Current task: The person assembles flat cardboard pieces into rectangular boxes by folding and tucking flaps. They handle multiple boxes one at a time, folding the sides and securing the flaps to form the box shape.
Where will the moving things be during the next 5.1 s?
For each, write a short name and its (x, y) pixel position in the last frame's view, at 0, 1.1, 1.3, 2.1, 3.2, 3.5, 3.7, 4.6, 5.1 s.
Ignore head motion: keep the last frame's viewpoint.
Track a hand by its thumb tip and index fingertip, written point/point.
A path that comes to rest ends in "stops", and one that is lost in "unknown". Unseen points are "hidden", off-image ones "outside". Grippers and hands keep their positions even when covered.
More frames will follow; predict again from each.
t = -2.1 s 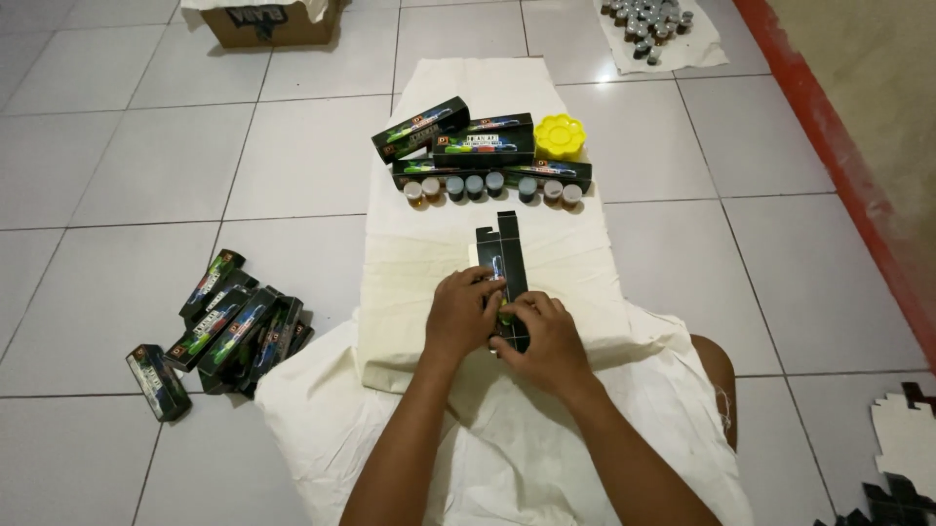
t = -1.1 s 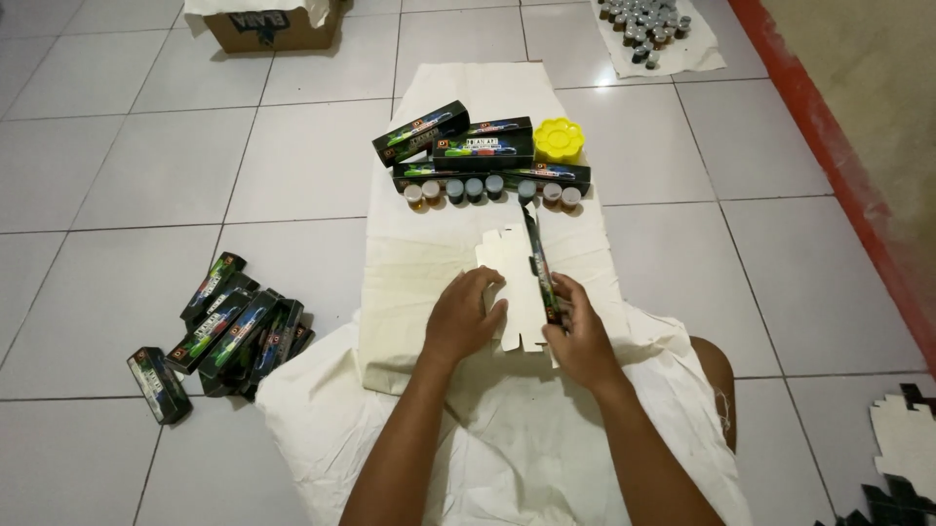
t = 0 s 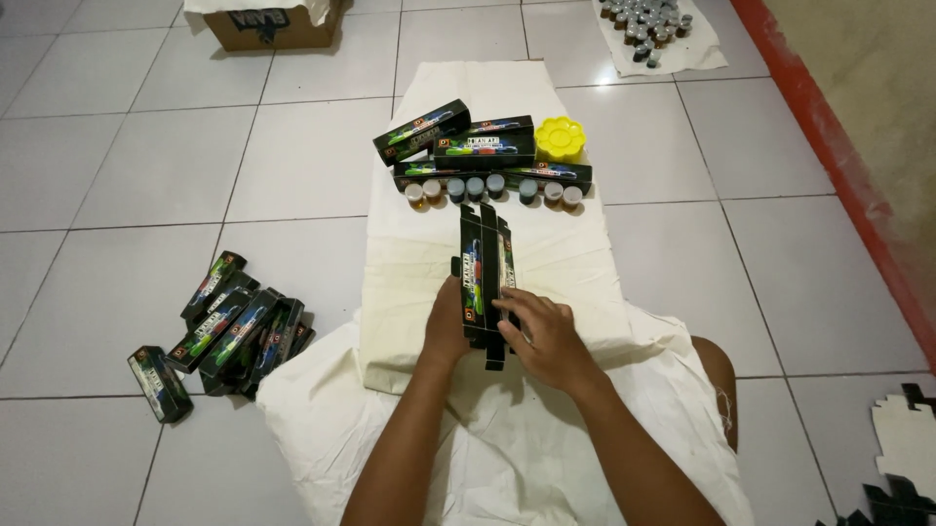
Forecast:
flat black printed cardboard box blank: (486, 283) (497, 291) (495, 289) (500, 293) (500, 293) (498, 292) (509, 291) (503, 287) (499, 283)
left hand: (485, 309)/(471, 270) (505, 300)/(509, 280) (504, 298)/(508, 278) (508, 307)/(515, 287) (499, 294)/(501, 277) (493, 296)/(500, 279) (487, 300)/(503, 269) (493, 289)/(499, 271) (487, 290)/(479, 253)
right hand: (500, 320)/(495, 303) (521, 243)/(526, 242) (522, 281)/(527, 277) (513, 303)/(520, 276) (510, 255)/(519, 254) (513, 306)/(523, 292) (508, 319)/(520, 292) (520, 294)/(512, 267) (510, 304)/(504, 276)

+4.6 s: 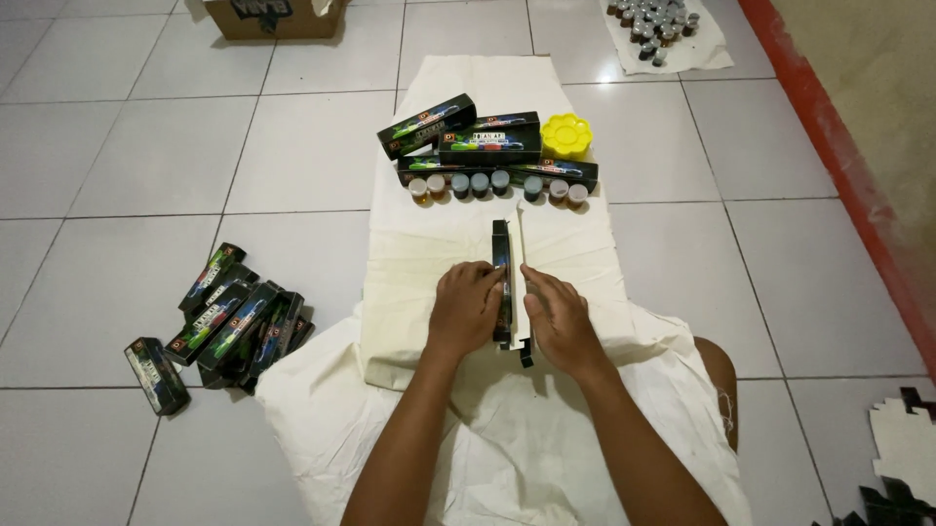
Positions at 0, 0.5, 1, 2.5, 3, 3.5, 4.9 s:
left hand: (500, 288)/(506, 270) (495, 289)/(487, 251) (460, 290)/(445, 245) (514, 306)/(514, 281) (511, 304)/(511, 279) (503, 302)/(510, 285) (488, 293)/(485, 251)
right hand: (529, 294)/(520, 266) (518, 303)/(511, 275) (501, 314)/(497, 301) (530, 246)/(530, 242) (534, 302)/(548, 290) (533, 302)/(531, 285) (511, 313)/(497, 288)

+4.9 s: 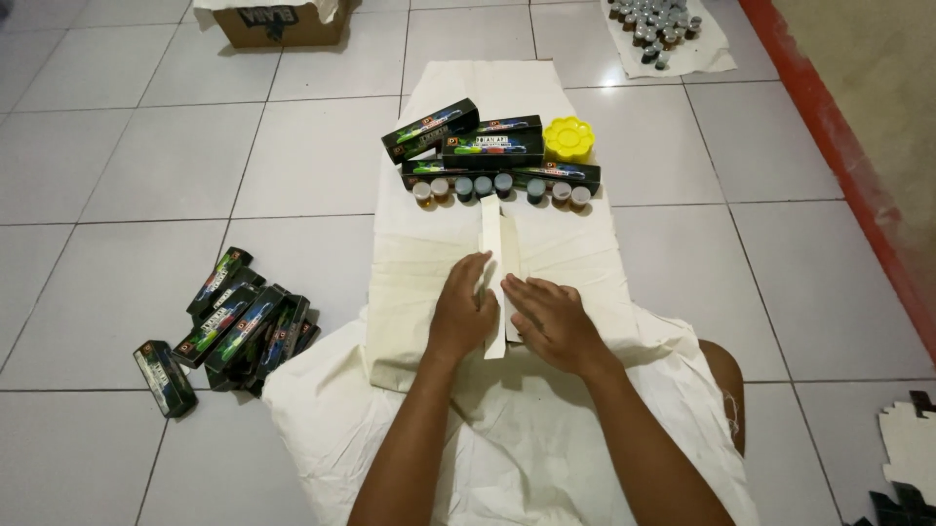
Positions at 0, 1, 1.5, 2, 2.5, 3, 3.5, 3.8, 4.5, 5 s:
left hand: (489, 294)/(485, 252) (499, 294)/(498, 276) (498, 290)/(498, 272) (490, 272)/(481, 251) (479, 299)/(475, 244) (507, 298)/(509, 277) (493, 285)/(491, 256) (496, 293)/(500, 277) stops
right hand: (512, 313)/(498, 288) (518, 249)/(529, 240) (508, 305)/(532, 280) (507, 301)/(506, 262) (515, 312)/(513, 284) (533, 284)/(543, 259) (506, 299)/(502, 288) (516, 269)/(516, 263) (517, 302)/(527, 286) (510, 293)/(516, 278)

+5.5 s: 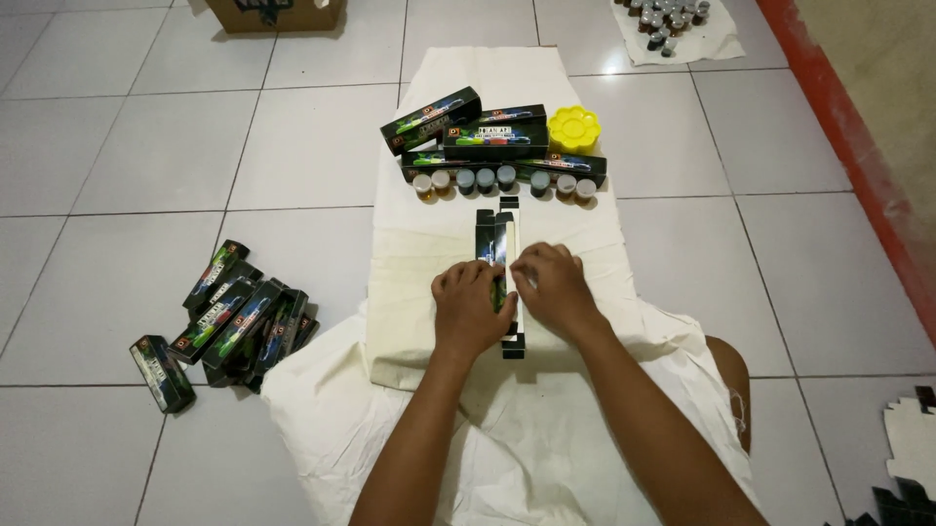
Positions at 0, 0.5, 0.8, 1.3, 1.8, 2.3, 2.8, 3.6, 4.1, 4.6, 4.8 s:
flat black printed cardboard box blank: (500, 278) (498, 278) (498, 278) (499, 280) (515, 296) (514, 296) (512, 294) (504, 293) (512, 302) (517, 291) (514, 291)
left hand: (513, 294)/(500, 272) (511, 301)/(508, 290) (508, 310)/(510, 297) (502, 300)/(505, 292) (517, 308)/(517, 296) (512, 312)/(513, 289) (510, 301)/(506, 289) (504, 302)/(501, 292) (502, 299)/(507, 294) (502, 287)/(505, 275) (500, 285)/(507, 276)
right hand: (517, 271)/(514, 269) (508, 230)/(516, 230) (507, 241)/(514, 235) (513, 311)/(514, 306) (544, 288)/(547, 287) (542, 307)/(542, 289) (540, 304)/(541, 286) (545, 310)/(554, 305) (535, 255)/(543, 258) (519, 246)/(535, 249) (523, 250)/(535, 251)

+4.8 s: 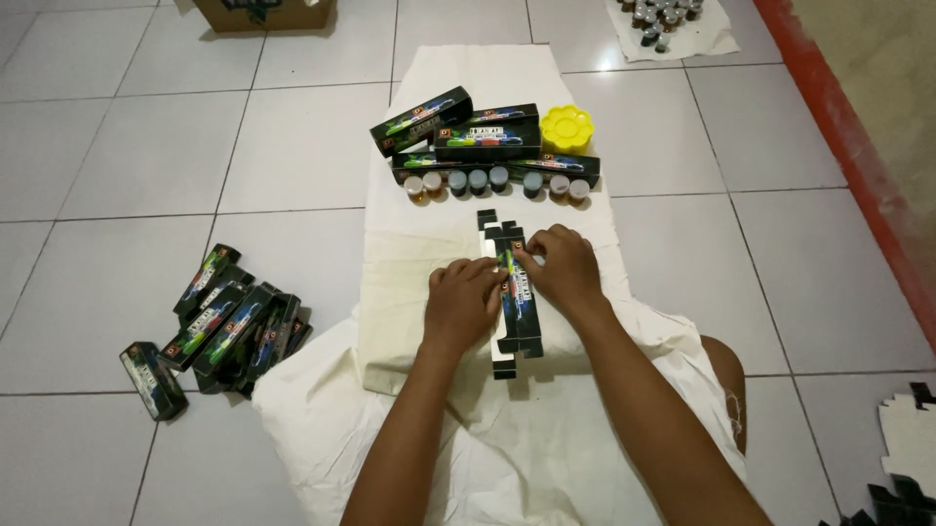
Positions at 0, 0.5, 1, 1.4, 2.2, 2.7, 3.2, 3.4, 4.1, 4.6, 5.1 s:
left hand: (497, 287)/(503, 278) (498, 286)/(504, 276) (497, 283)/(499, 274) (506, 288)/(488, 289) (502, 288)/(485, 291) (553, 318)/(545, 273) (489, 302)/(488, 283) (488, 301)/(490, 292) (478, 268)/(487, 264) (483, 276)/(484, 268) (492, 289)/(491, 270)
right hand: (520, 253)/(532, 253) (520, 280)/(533, 261) (530, 328)/(531, 321) (550, 277)/(546, 281) (543, 315)/(544, 290) (562, 321)/(545, 296) (547, 307)/(540, 287) (538, 300)/(537, 287) (544, 269)/(538, 260) (543, 277)/(538, 265) (483, 290)/(492, 263)

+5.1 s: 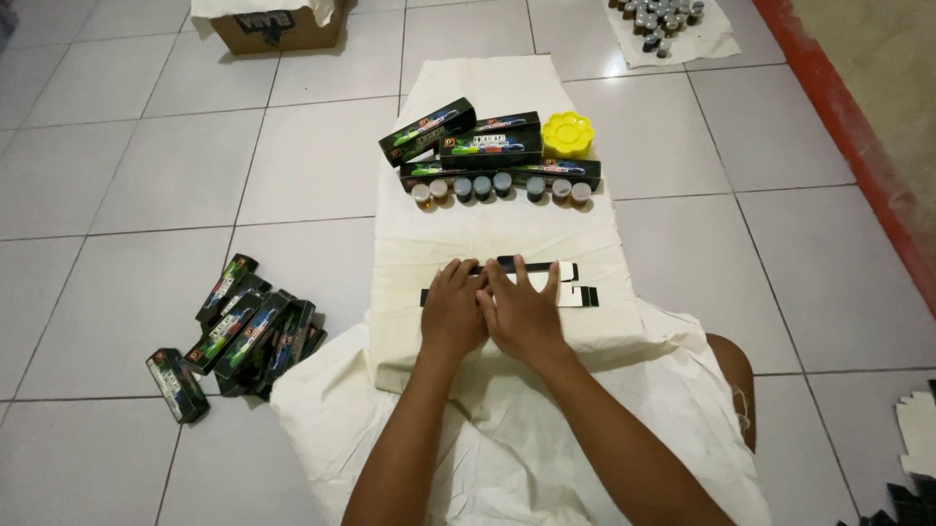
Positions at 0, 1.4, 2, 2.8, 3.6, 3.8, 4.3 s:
left hand: (491, 292)/(491, 274) (486, 305)/(491, 292) (494, 307)/(491, 300) (493, 300)/(486, 299) (467, 301)/(479, 287) (478, 304)/(482, 287) (479, 323)/(481, 314)
right hand: (482, 294)/(492, 268) (539, 300)/(537, 293) (537, 307)/(537, 306) (520, 307)/(524, 310) (544, 301)/(550, 289) (541, 302)/(546, 287) (548, 326)/(544, 319)

